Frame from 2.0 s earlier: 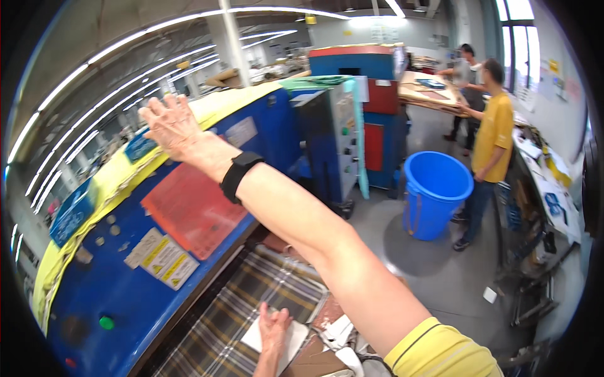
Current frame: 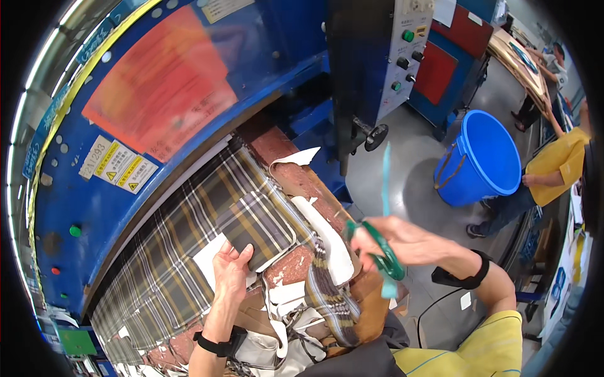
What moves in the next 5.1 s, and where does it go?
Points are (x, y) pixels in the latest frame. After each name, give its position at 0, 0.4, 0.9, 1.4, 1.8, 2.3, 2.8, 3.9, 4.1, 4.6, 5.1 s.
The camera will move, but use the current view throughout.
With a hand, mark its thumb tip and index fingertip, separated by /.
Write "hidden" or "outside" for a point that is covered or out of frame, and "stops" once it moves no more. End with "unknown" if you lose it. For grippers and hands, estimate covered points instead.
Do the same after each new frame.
green-handled scissors: (370, 243) (330, 246) (332, 250) (309, 226) (283, 132) outside outside hidden hidden hidden hidden
small stack of plaid fabric pieces: (258, 229) (254, 230) (252, 230) (256, 230) (181, 246) (165, 281) (260, 277) (332, 314) (332, 321) (366, 342) (323, 362)
left hand: (252, 247)/(245, 231) (248, 249)/(244, 234) (247, 250)/(243, 235) (248, 248)/(244, 234) (188, 258)/(185, 238) (172, 290)/(172, 275) (258, 275)/(254, 244) (326, 305)/(322, 269) (319, 310)/(315, 276) (300, 330)/(317, 330) (296, 340)/(314, 330)
right hand: (355, 230)/(367, 247) (315, 224)/(333, 268) (319, 233)/(336, 271) (286, 213)/(304, 243) (293, 174)/(303, 146) outside (289, 289)/(291, 273) (333, 306)/(337, 280) (328, 309)/(334, 293) (312, 336)/(312, 324) (315, 350)/(318, 344)

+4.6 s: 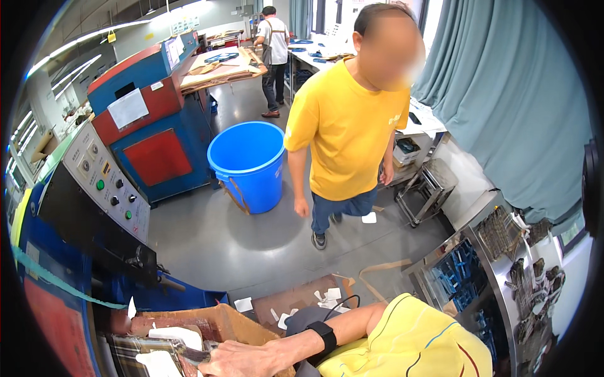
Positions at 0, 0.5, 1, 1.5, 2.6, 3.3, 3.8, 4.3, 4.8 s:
small stack of plaid fabric pieces: (193, 356) outside outside outside outside outside outside outside outside
left hand: outside/(194, 376) outside outside outside outside outside outside outside outside

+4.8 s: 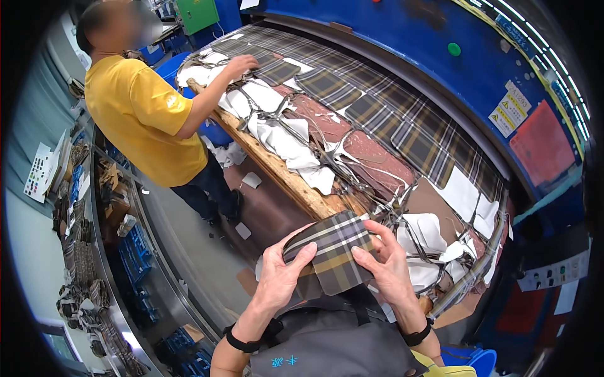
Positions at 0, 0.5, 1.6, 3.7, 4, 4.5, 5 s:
small stack of plaid fabric pieces: (330, 253) (327, 258) (264, 227) (212, 157) (211, 154) (217, 156) (219, 157)
left hand: (316, 244)/(316, 228) (308, 244)/(307, 227) (256, 214)/(256, 193) (203, 151)/(209, 132) stops
right hand: (354, 250)/(363, 224) (350, 260)/(350, 243) (264, 208)/(266, 208) (213, 146)/(219, 149) (212, 139)/(218, 142) (220, 145)/(225, 148) (221, 146)/(227, 149)

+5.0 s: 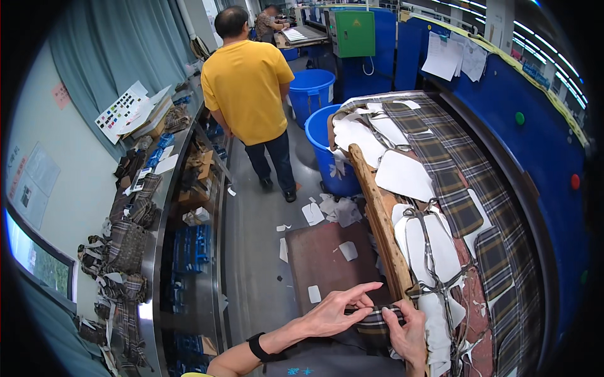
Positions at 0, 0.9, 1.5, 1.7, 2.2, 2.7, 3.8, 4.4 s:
small stack of plaid fabric pieces: (377, 323) (380, 319) (385, 317) (372, 311) (374, 317) (397, 354) (371, 352) (292, 253)
left hand: (366, 309)/(380, 284) (370, 302)/(382, 282) (373, 304)/(388, 282) (362, 305)/(374, 280) (367, 300)/(386, 277) (396, 345)/(417, 323) (368, 350)/(389, 323) (261, 238)/(264, 234)
right hand: (385, 311)/(387, 312) (388, 305)/(390, 309) (391, 305)/(394, 306) (384, 305)/(386, 306) (391, 309)/(392, 309) (410, 364)/(406, 357) (384, 365)/(381, 355) (299, 241)/(293, 233)

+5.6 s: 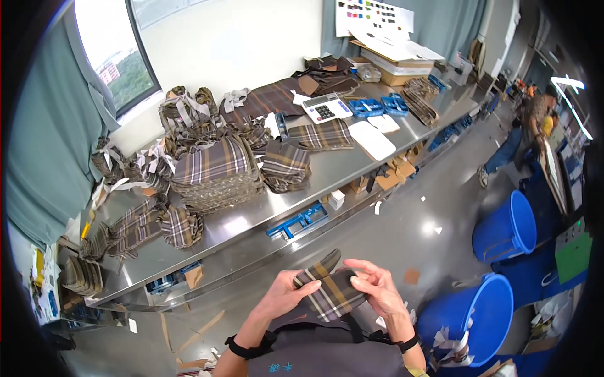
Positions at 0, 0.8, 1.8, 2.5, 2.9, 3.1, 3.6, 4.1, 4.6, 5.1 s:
small stack of plaid fabric pieces: (331, 287) (287, 164) hidden hidden hidden hidden hidden hidden hidden hidden
left hand: (320, 285)/(324, 280) (271, 209)/(260, 207) outside outside unknown
right hand: (351, 284)/(345, 265) (293, 151)/(292, 142) (149, 342)/(148, 342) unknown

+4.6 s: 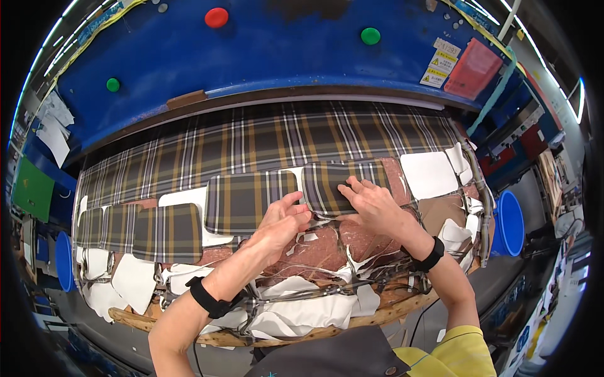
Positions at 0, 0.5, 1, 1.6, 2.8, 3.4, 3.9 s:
stack of plaid fabric panels: (345, 187) (346, 188) (344, 187) (253, 202) (164, 228) (118, 226) (116, 221)
stack of plaid fabric panels: (249, 202) (249, 202) (249, 202) (251, 222) hidden hidden hidden
stack of plaid fabric panels: (168, 233) (168, 233) (168, 233) (168, 233) (166, 246) hidden hidden
left hand: (309, 212)/(298, 196) (313, 211)/(302, 195) (287, 219)/(277, 197) (215, 231)/(203, 213) (135, 260)/(131, 245) (105, 249)/(108, 233) (87, 247)/(87, 231)
right hand: (343, 219)/(345, 188) (333, 221)/(339, 191) (356, 205)/(344, 187) (250, 234)/(249, 209) (177, 248)/(169, 234) (132, 241)/(124, 231) (124, 238)/(122, 225)

